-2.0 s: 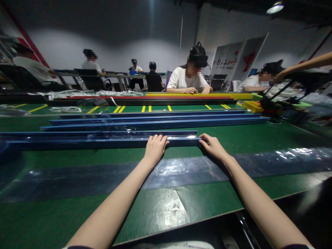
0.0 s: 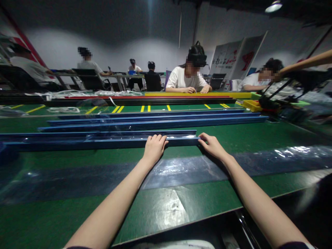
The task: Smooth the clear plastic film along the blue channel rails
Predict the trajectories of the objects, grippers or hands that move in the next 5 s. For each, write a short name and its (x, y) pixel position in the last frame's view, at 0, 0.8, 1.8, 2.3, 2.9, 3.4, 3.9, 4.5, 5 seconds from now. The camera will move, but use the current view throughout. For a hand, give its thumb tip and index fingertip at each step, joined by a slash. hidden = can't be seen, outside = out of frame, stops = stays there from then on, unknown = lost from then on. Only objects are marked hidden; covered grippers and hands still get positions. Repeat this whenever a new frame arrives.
blue channel rail: (105, 141) (103, 141) (102, 142) (103, 141) (114, 142) stops
clear plastic film strip: (118, 131) (118, 131) (114, 131) (113, 130) (132, 130) stops
right hand: (199, 140)/(197, 140) (199, 140)/(197, 140) (177, 138)/(179, 141) (180, 139)/(181, 141) (190, 140)/(192, 141) stops

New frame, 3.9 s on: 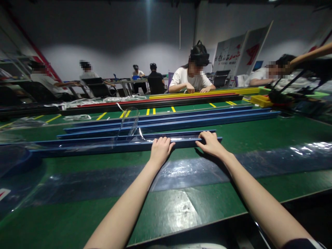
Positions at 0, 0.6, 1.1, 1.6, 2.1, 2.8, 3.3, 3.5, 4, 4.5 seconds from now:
clear plastic film strip: (140, 133) (140, 133) (141, 133) (141, 133) (141, 133) (141, 133) (141, 133) (141, 133) (142, 133) (149, 130)
left hand: (175, 144)/(170, 144) (174, 143)/(170, 144) (174, 144)/(169, 144) (174, 143)/(170, 144) (174, 143)/(170, 145) (175, 143)/(170, 144) (175, 144)/(170, 144) (175, 143)/(170, 144) (175, 144)/(170, 144) (151, 136)/(157, 137)
right hand: (196, 142)/(199, 141) (197, 142)/(199, 141) (197, 142)/(199, 141) (197, 142)/(199, 141) (199, 140)/(202, 138) (198, 143)/(198, 139) (193, 141)/(193, 139) (188, 143)/(188, 141) (185, 143)/(188, 142) (195, 138)/(199, 142)

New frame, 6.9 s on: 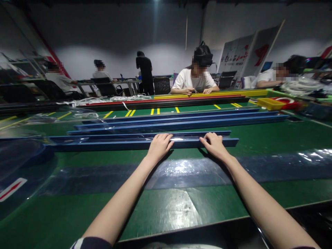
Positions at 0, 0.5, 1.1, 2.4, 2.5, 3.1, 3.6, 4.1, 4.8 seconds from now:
left hand: (174, 142)/(173, 137) (174, 144)/(171, 142) (174, 143)/(170, 143) (182, 144)/(178, 143) (181, 144)/(177, 142) (176, 144)/(170, 143) (176, 144)/(169, 144) (176, 144)/(169, 144) (176, 144)/(171, 142)

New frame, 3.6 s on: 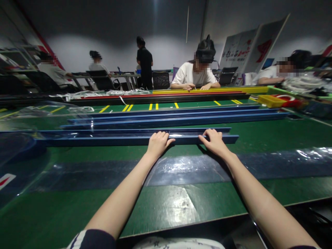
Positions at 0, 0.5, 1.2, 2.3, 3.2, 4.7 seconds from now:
blue channel rail: (135, 138) (135, 138) (135, 138) (134, 138) (145, 138) (145, 138)
clear plastic film strip: (115, 133) (115, 134) (114, 134) (112, 134) (123, 134) (124, 134)
right hand: (200, 136)/(204, 139) (199, 136)/(204, 139) (199, 136)/(203, 139) (186, 140)/(189, 139) (207, 131)/(210, 137) (195, 139)/(197, 138)

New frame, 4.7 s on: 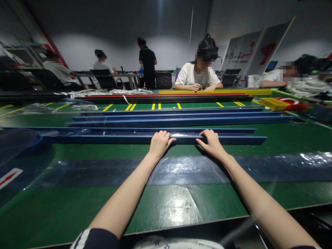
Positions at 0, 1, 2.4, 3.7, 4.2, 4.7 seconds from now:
right hand: (197, 139)/(199, 138) (197, 139)/(200, 138) (192, 140)/(193, 136) (190, 139)/(192, 136) (188, 140)/(189, 138) (192, 138)/(191, 139)

